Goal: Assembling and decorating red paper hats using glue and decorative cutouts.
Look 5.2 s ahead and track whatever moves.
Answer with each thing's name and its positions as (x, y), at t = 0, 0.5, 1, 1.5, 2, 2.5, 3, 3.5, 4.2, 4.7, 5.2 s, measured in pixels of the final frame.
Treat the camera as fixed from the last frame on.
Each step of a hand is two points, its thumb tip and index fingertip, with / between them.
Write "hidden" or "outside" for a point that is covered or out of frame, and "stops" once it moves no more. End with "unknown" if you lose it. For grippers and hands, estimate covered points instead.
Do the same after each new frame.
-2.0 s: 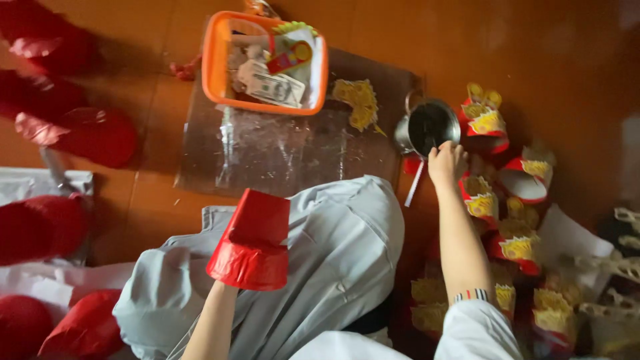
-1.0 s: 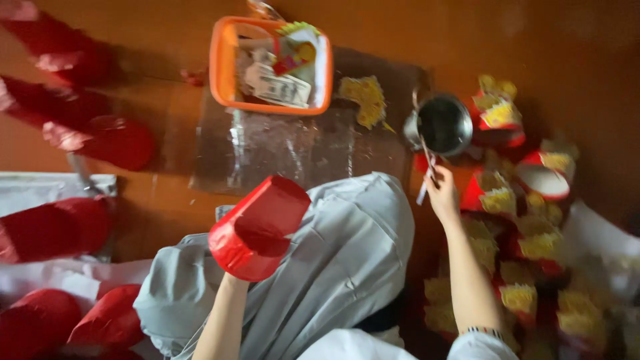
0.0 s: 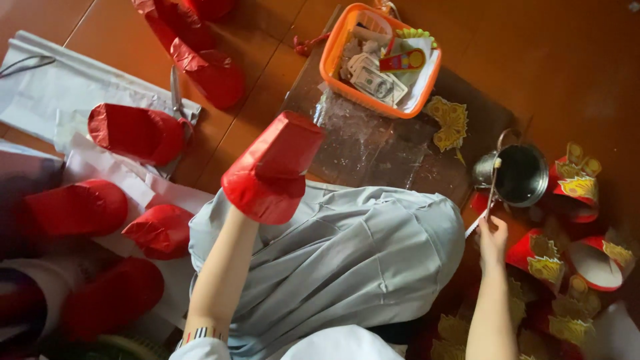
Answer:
red paper hat: (273, 169) (259, 168) (260, 166) (263, 165) (261, 164) (254, 163) (219, 163) (220, 158) (228, 168) (224, 165) (239, 156)
glue brush stick: (492, 192) (457, 158) (322, 156) (319, 144) (302, 169) (296, 148) (281, 180) (296, 161) (295, 165) (310, 201) (309, 206)
left hand: (281, 177)/(300, 169) (236, 198)/(253, 187) (242, 162)/(256, 149) (255, 144)/(266, 132) (253, 146)/(264, 141) (230, 156)/(242, 150) (226, 159)/(239, 154) (219, 165)/(232, 158) (211, 162)/(226, 145) (255, 154)/(203, 120) (263, 144)/(208, 124)
right hand: (483, 217)/(482, 216) (461, 200)/(452, 200) (346, 182)/(344, 172) (336, 174)/(335, 164) (334, 188)/(328, 175) (323, 180)/(316, 167) (315, 188)/(309, 175) (323, 179)/(317, 167) (323, 193)/(310, 180) (334, 234)/(327, 218) (339, 233)/(335, 218)

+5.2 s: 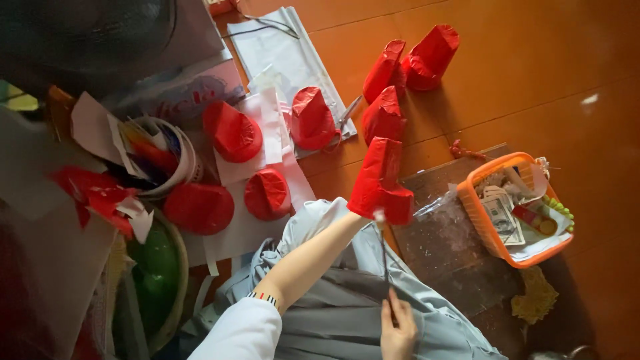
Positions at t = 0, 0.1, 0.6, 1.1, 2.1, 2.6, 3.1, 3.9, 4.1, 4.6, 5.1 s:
red paper hat: (380, 184) (382, 182) (379, 182) (383, 180) (373, 168) (372, 165) (368, 164) (371, 172) (376, 169) (381, 168) (369, 161)
glue brush stick: (385, 260) (408, 254) (376, 258) (406, 252) (379, 244) (404, 222) (395, 223) (395, 236) (396, 233) (414, 239) (413, 226)
left hand: (404, 191)/(383, 147) (403, 191)/(384, 152) (400, 186)/(390, 159) (403, 191)/(390, 160) (383, 173)/(388, 164) (381, 173)/(389, 164) (378, 164)/(389, 161) (383, 169)/(393, 166) (381, 164)/(389, 167) (383, 175)/(391, 158) (371, 165)/(380, 154)
right hand: (392, 302)/(399, 288) (390, 301)/(398, 288) (388, 303)/(392, 291) (393, 296)/(399, 285) (393, 280)/(395, 268) (400, 273)/(403, 257) (393, 268)/(399, 249) (402, 276)/(406, 264) (406, 276)/(412, 261) (413, 282)/(412, 272) (416, 274)/(405, 279)

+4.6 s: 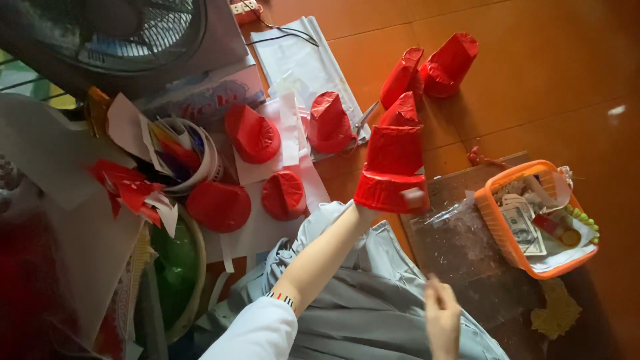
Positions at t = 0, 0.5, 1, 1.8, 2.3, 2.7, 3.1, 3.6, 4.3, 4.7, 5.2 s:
red paper hat: (393, 170) (382, 163) (380, 164) (394, 168) (387, 177) (392, 172) (405, 162) (407, 178) (374, 236) (389, 239) (388, 226)
glue brush stick: (424, 243) (424, 229) (422, 225) (401, 236) (404, 252) (408, 236) (426, 236) (414, 251) outside outside outside
left hand: (395, 177)/(402, 161) (383, 166)/(392, 157) (377, 160)/(393, 158) (398, 176)/(406, 161) (400, 164)/(409, 150) (391, 172)/(400, 162) (402, 197)/(408, 172) (404, 196)/(415, 176) (383, 224)/(392, 227) (379, 240)/(388, 247) (384, 288)/(380, 282)
right hand: (423, 286)/(422, 276) (426, 278)/(414, 282) (422, 277)/(413, 272) (405, 275)/(393, 279) (406, 285)/(393, 285) (413, 281)/(409, 279) (416, 287)/(408, 284) (407, 301)/(397, 297) outside outside (538, 348)/(550, 346)

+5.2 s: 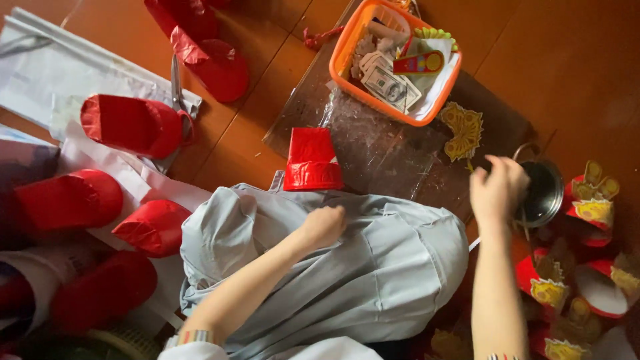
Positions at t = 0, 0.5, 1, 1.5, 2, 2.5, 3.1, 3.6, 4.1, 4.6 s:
red and yellow decorative paper strip: (418, 64) (390, 61) (310, 60) (292, 88) (291, 94) (288, 86) (293, 85) stops
stack of paper dollar bills: (390, 85) (390, 85) (390, 85) (355, 61) (345, 16) stops
folded white paper: (437, 78) (437, 78) (437, 78) (437, 78) (437, 78) (437, 78) (421, 66) (430, 56) (434, 53) (433, 46)
small red paper sheet: hidden hidden hidden hidden (388, 25) (376, 25) (361, 21) (356, 2) outside outside
left hand: (340, 224)/(335, 220) (344, 236)/(344, 242) (316, 149)/(310, 117) (308, 139)/(321, 136) (311, 150)/(322, 147) (310, 144)/(324, 144) (312, 146)/(325, 147) stops
right hand: (480, 171)/(487, 162) (395, 87)/(392, 63) (326, 109)/(336, 94) (375, 85)/(380, 82) (382, 90)/(394, 74) (377, 91)/(385, 63) (384, 91)/(377, 83) (397, 91)/(391, 89) (398, 86)/(394, 76) (405, 98)/(412, 98)

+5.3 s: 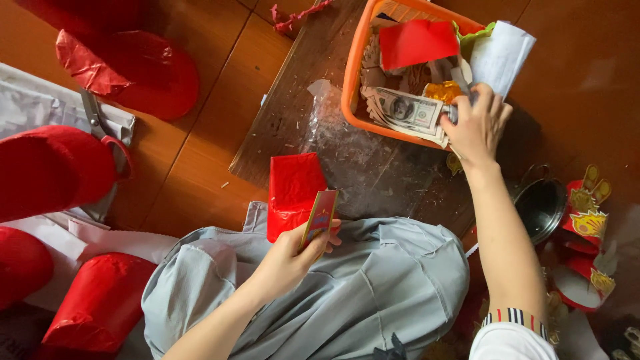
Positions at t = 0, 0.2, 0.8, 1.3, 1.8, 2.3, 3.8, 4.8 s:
red and yellow decorative paper strip: (319, 219) (319, 220) (320, 218) (317, 219) (317, 213) (315, 211) (301, 225) (335, 220)
orange plastic basket: (425, 72) (425, 74) (423, 76) (418, 76) (424, 78) (419, 93) stops
folded white paper: (501, 58) (501, 60) (461, 84) (439, 74) (439, 74) (383, 62) (421, 94) (421, 94)
left hand: (327, 236)/(339, 226) (327, 236)/(338, 226) (327, 235)/(339, 224) (323, 234)/(335, 224) (323, 229)/(332, 219) (320, 225)/(330, 216) (285, 216)/(305, 238) (337, 242)/(337, 232)
right hand: (442, 118)/(458, 109) (447, 117)/(461, 116) (460, 110)/(482, 99) (479, 120)/(486, 112) (473, 117)/(491, 97) (367, 110)/(375, 116) outside (339, 227)/(334, 223)

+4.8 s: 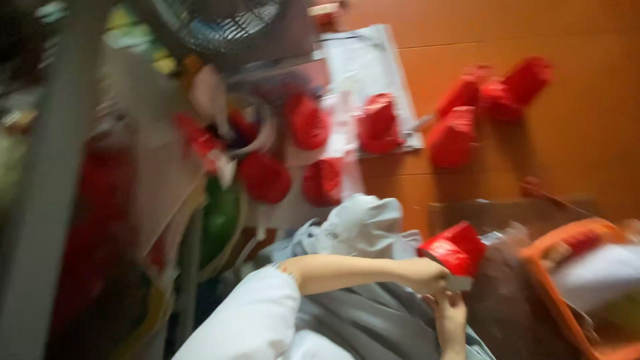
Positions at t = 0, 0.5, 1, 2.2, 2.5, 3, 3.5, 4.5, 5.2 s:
red and yellow decorative paper strip: (453, 283) (434, 262) (420, 245) (390, 249) (391, 250) (393, 258) (394, 268) (390, 264) (383, 272)
green plastic bag: hidden (157, 187) (157, 187) (157, 187) (157, 187) (205, 154) (206, 154) (192, 158) (205, 180)
left hand: (444, 291)/(444, 290) (317, 264)/(325, 251) (234, 257)/(238, 249) (94, 186)/(78, 171) (95, 173)/(75, 159) (217, 169)/(218, 166) (218, 177)/(217, 186) (203, 171)/(197, 168) (197, 177)/(193, 162)

